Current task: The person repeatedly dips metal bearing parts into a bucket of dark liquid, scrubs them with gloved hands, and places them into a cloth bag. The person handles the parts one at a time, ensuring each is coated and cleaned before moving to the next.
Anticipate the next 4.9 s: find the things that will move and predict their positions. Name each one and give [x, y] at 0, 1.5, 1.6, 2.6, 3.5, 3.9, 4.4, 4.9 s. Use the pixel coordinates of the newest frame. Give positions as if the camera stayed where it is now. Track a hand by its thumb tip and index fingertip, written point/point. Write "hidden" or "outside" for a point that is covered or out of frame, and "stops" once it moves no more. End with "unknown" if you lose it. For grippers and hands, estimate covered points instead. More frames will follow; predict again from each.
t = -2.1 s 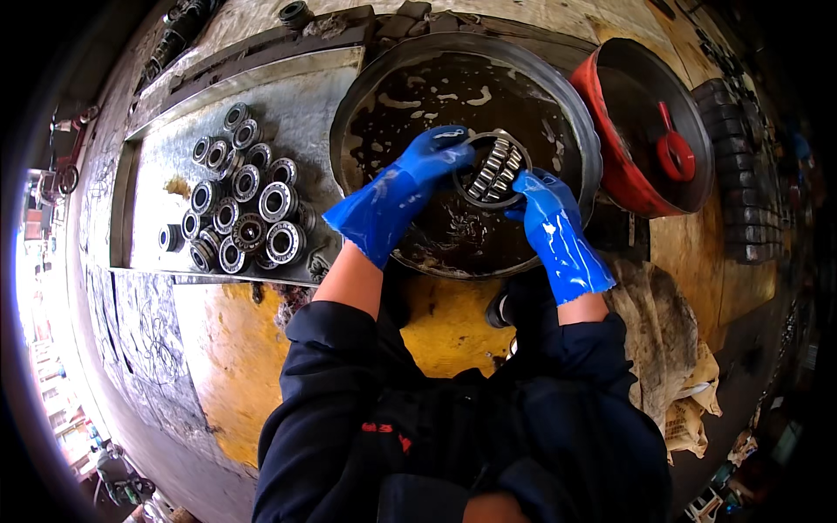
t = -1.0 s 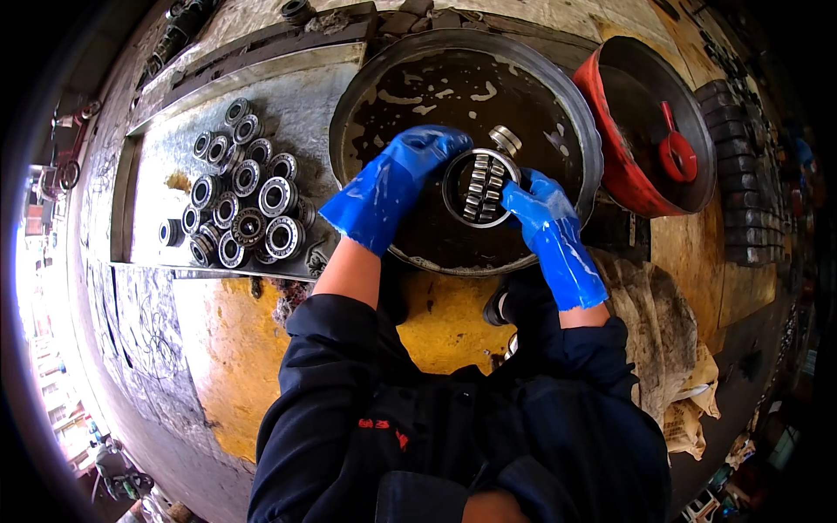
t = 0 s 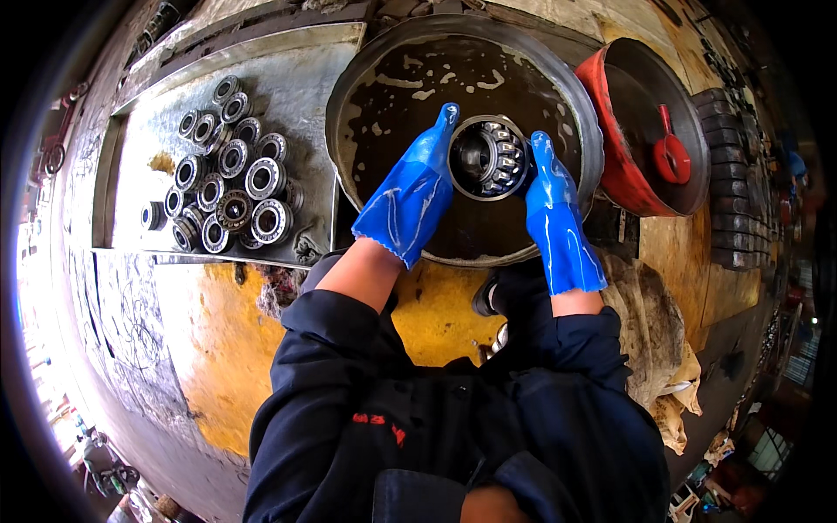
steel roller bearing: [489, 158] [458, 160] [445, 155] [217, 166] stops
steel roller bearing with brownish cage: [505, 131] [505, 131] [505, 131] [505, 131] [478, 133] [470, 205] [461, 205] [462, 201]
left hand: [452, 116]/[467, 122] [430, 181]/[457, 151] [420, 176]/[444, 145] [335, 95]/[352, 84] [349, 72]/[372, 66] [327, 83]/[352, 65] [345, 76]/[372, 63] [361, 77]/[385, 66]
right hand: [538, 141]/[521, 144] [504, 148]/[490, 152] [502, 146]/[488, 150] [481, 177]/[497, 176] [491, 155]/[501, 154] [473, 196]/[487, 198] [469, 205]/[485, 200] [475, 211]/[490, 193]

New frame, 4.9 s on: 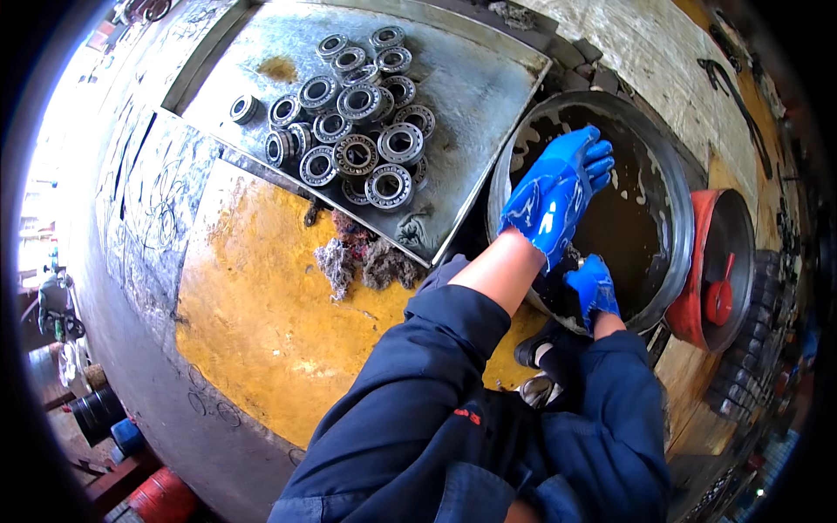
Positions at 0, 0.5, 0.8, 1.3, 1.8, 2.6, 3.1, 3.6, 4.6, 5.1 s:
steel roller bearing with brownish cage: [575, 265] [583, 264] [581, 282] [592, 275] [584, 275] [584, 259] [591, 263] [591, 266] [588, 271] [591, 280]
left hand: [585, 131]/[596, 130] [590, 131]/[602, 130] [596, 126]/[615, 133] [588, 123]/[609, 129] [574, 118]/[594, 124] [577, 120]/[598, 123] [583, 123]/[598, 124] [584, 124]/[602, 125] stops
right hand: [569, 275]/[585, 265] [576, 272]/[585, 268] [585, 282]/[586, 279] [584, 280]/[591, 272] [581, 279]/[583, 276] [585, 271]/[589, 267] [593, 272]/[594, 268] [594, 268]/[596, 264] [589, 274]/[592, 273] [590, 278]/[592, 277]

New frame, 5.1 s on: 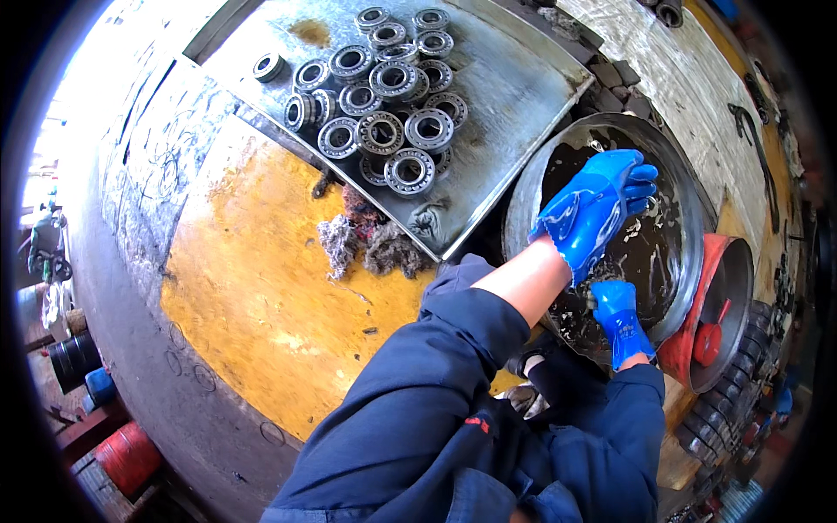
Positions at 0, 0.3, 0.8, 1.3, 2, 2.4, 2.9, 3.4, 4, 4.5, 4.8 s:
steel roller bearing with brownish cage: [594, 298] [594, 300] [595, 302] [595, 305] [588, 287] [586, 281] [587, 279] [589, 285] [590, 281] [588, 278] [604, 279]
left hand: [619, 152]/[631, 150] [619, 152]/[633, 151] [626, 155]/[641, 154] [615, 141]/[631, 147] [606, 142]/[627, 145] [609, 142]/[629, 148] [610, 141]/[630, 148] [604, 139]/[630, 146] [616, 142]/[632, 149] [624, 147]/[635, 151] [624, 148]/[635, 152]

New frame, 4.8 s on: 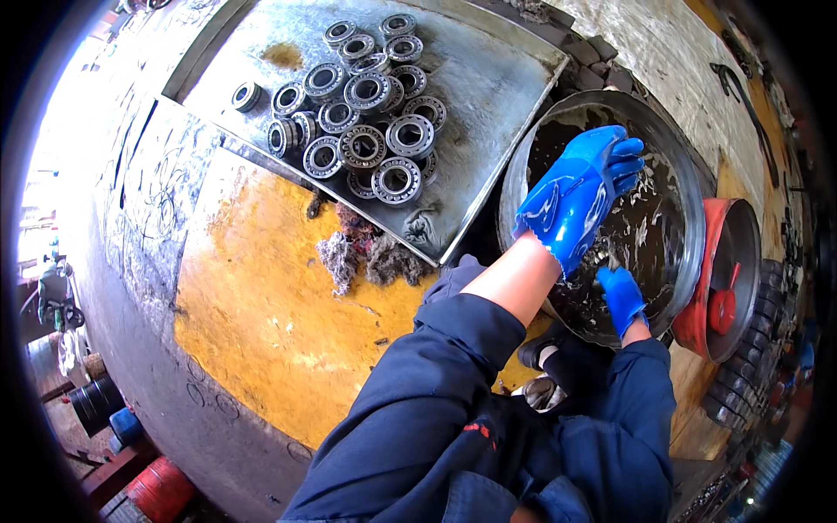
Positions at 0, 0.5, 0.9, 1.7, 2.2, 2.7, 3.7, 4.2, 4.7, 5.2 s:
steel roller bearing with brownish cage: [611, 264] [611, 268] [608, 273] [604, 284] [594, 278] [594, 274] [590, 274] [595, 272] [583, 261] [593, 263]

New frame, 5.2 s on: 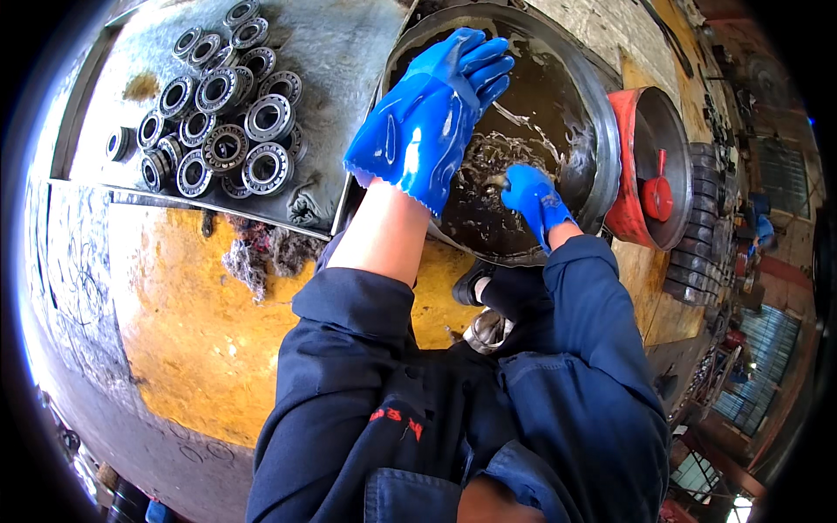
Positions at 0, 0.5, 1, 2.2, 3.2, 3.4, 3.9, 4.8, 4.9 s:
steel roller bearing with brownish cage: [497, 183] [498, 184] [495, 187] [544, 155] [535, 141] [535, 141] [524, 140] [525, 154] [522, 148]
left hand: [449, 37]/[481, 35] [444, 38]/[473, 35] [446, 39]/[476, 35] [485, 82]/[495, 85] [511, 118]/[515, 110] [521, 122]/[519, 117] [505, 124]/[497, 102] [503, 88]/[518, 114] [500, 86]/[513, 111]
right hand: [500, 193]/[502, 184] [498, 192]/[503, 183] [498, 190]/[502, 184] [558, 173]/[549, 159] [551, 157]/[537, 151] [556, 160]/[543, 151] [550, 161]/[547, 151] [551, 161]/[534, 152] [562, 153]/[538, 149]

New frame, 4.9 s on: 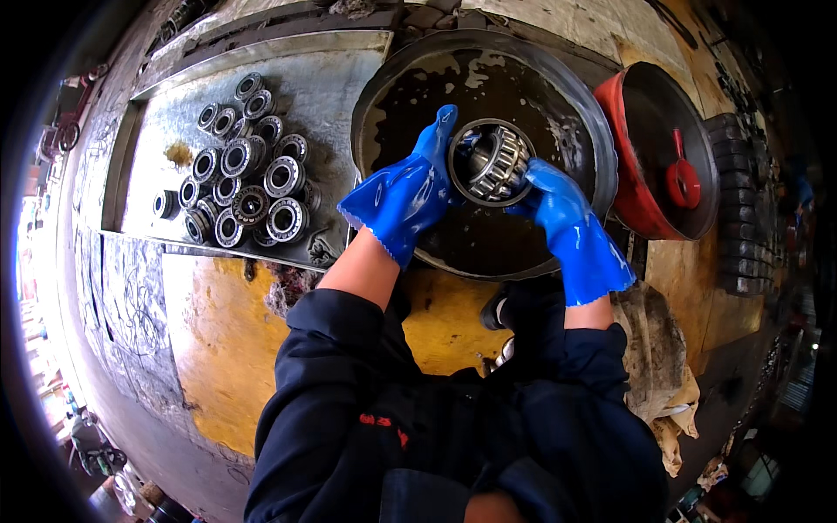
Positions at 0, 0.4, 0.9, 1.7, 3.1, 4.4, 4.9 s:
steel roller bearing with brownish cage: [492, 162] [493, 159] [490, 164] [497, 169] [498, 170] [379, 147] [251, 180]
left hand: [450, 109]/[477, 128] [479, 134]/[481, 120] [461, 112]/[474, 128] [482, 143]/[476, 126] [512, 150]/[483, 122] [376, 116]/[356, 110] [360, 95]/[364, 93]
right hand: [532, 157]/[513, 160] [547, 140]/[517, 154] [534, 153]/[515, 157] [531, 154]/[518, 171] [529, 148]/[519, 156] [523, 147]/[511, 152] [506, 155]/[498, 161]

